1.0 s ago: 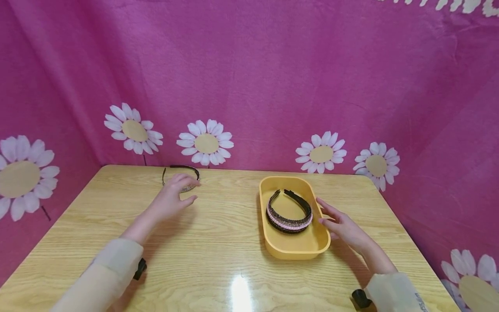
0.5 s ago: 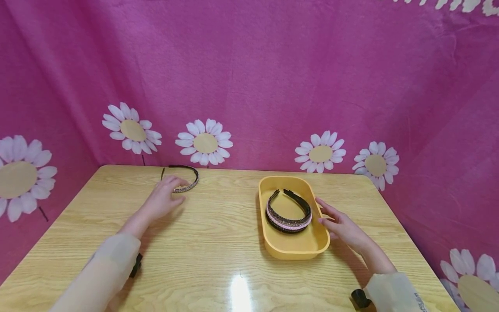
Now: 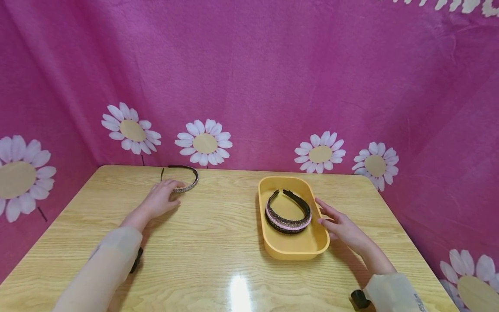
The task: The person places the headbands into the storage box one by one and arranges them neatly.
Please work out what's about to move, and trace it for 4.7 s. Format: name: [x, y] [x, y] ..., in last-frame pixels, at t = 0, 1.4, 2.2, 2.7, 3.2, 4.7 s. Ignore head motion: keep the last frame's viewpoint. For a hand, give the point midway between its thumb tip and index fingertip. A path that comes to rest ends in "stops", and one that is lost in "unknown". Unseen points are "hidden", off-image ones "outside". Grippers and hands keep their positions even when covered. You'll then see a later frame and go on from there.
thin silver rhinestone headband: [188, 188] [188, 200] [191, 198] [197, 197] [205, 194] [258, 193]
left hand: [188, 192] [185, 202] [189, 200] [194, 198] [201, 196] [247, 193]

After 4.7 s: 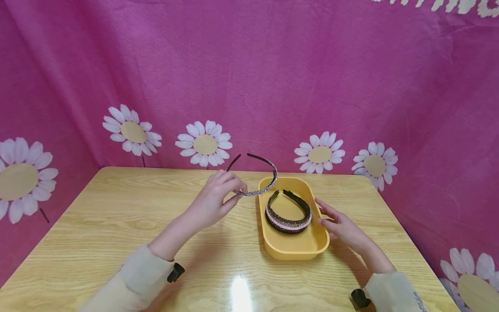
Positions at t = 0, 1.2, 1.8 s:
thin silver rhinestone headband: [258, 192] [294, 212] hidden
left hand: [247, 193] [283, 209] unknown

